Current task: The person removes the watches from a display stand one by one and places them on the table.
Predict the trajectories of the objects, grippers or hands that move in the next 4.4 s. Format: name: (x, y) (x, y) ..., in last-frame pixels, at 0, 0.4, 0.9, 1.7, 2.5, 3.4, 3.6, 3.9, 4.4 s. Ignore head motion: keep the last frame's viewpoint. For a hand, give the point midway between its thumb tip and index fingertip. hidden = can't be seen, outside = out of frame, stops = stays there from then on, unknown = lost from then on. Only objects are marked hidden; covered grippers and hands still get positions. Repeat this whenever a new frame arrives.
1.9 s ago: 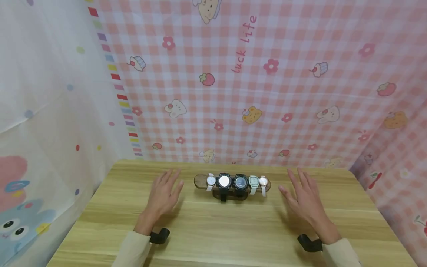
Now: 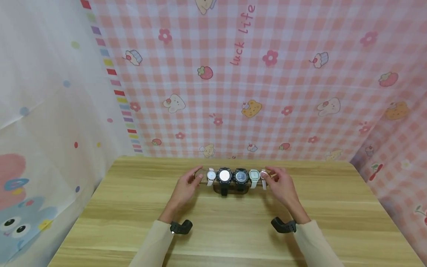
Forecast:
rose-gold watch with pale strap: (264, 178) (264, 178) (266, 178) (272, 179) (281, 189) (282, 209) (279, 208) (276, 210) (272, 211)
right hand: (260, 169) (260, 169) (263, 170) (267, 171) (275, 180) (274, 198) (273, 200) (271, 201) (266, 203)

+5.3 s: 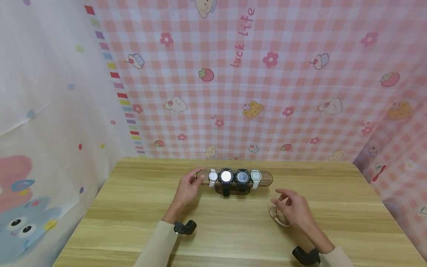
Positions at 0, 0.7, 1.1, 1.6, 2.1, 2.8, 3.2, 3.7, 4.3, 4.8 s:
mint green square watch: (256, 177) (256, 177) (256, 177) (256, 178) (256, 178) (256, 178) (259, 178) (261, 178) (266, 178) (271, 178)
right hand: (270, 192) (261, 175) (256, 173) (255, 171) (255, 171) (255, 171) (257, 171) (259, 171) (262, 171) (267, 171)

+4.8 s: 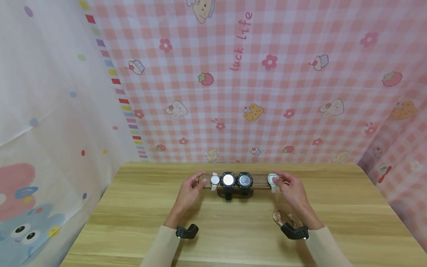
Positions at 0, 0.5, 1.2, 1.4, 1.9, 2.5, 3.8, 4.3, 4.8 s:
mint green square watch: (273, 181) (280, 180) (285, 180) (284, 180) (275, 186) (263, 199) (254, 214) stops
right hand: (269, 174) (276, 172) (280, 171) (278, 172) (269, 179) (257, 191) (248, 205) (247, 207) (246, 210)

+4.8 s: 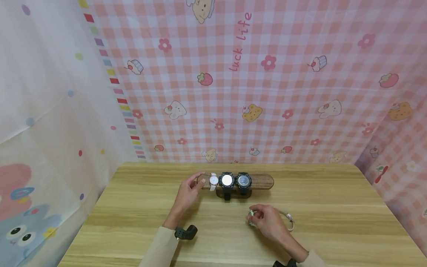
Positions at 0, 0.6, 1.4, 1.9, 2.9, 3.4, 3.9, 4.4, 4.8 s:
black watch with dark face: (244, 182) (244, 182) (244, 182) (244, 182) (244, 181) (244, 182) (253, 181) (261, 181) (266, 181)
right hand: (245, 210) (244, 211) (251, 187) (246, 177) (240, 177) (241, 177) (249, 176) (258, 176) (263, 176)

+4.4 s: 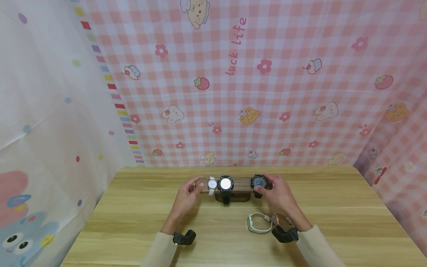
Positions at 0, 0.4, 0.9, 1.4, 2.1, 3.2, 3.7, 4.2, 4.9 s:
black watch with dark face: (260, 184) (265, 184) (268, 184) (271, 185) (277, 182) (252, 190) (239, 201) (233, 214) (232, 219)
right hand: (256, 178) (261, 178) (266, 176) (264, 179) (269, 175) (244, 185) (233, 195) (226, 207) (225, 213)

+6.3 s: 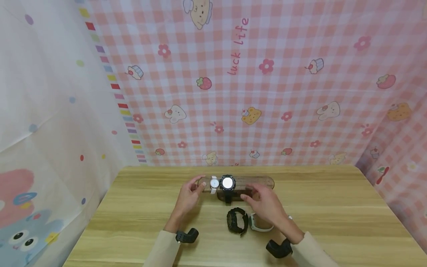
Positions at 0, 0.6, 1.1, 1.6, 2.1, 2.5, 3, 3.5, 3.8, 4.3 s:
left hand: (205, 177) (205, 177) (206, 177) (206, 177) (205, 177) (204, 174) (213, 176) stops
right hand: (240, 189) (264, 175) (262, 176) stops

